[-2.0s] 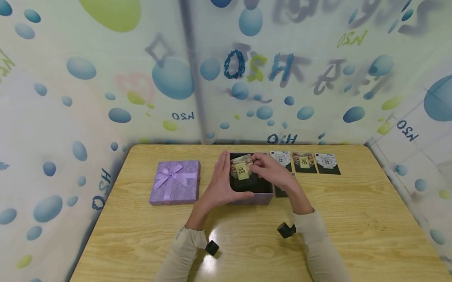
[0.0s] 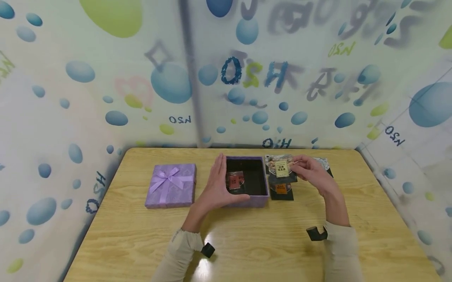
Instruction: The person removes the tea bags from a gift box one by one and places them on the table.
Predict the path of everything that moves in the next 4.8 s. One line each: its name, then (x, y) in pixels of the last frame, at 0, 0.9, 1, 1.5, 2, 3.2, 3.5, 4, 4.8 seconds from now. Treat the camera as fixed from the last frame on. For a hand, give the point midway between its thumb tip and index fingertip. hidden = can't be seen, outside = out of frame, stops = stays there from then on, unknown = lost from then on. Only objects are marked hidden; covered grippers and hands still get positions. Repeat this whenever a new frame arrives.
tea bag with pale green label: (282, 169) (306, 188) (307, 188) (310, 190) (307, 188) stops
right hand: (288, 165) (310, 182) (310, 184) (312, 189) (310, 189) (266, 170) (256, 168) (235, 174) (235, 184)

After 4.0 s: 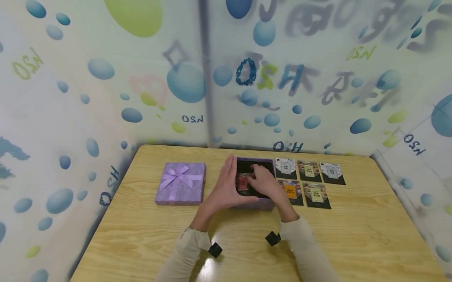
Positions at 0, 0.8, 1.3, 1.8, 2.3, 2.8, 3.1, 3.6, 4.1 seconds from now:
tea bag with red label: (244, 184) (245, 184) (245, 182) (245, 181) (244, 179) (245, 182) (245, 179) (246, 172) (251, 168)
right hand: (245, 175) (245, 186) (245, 183) (243, 180) (240, 180) (242, 182) (240, 180) (243, 172) (255, 166)

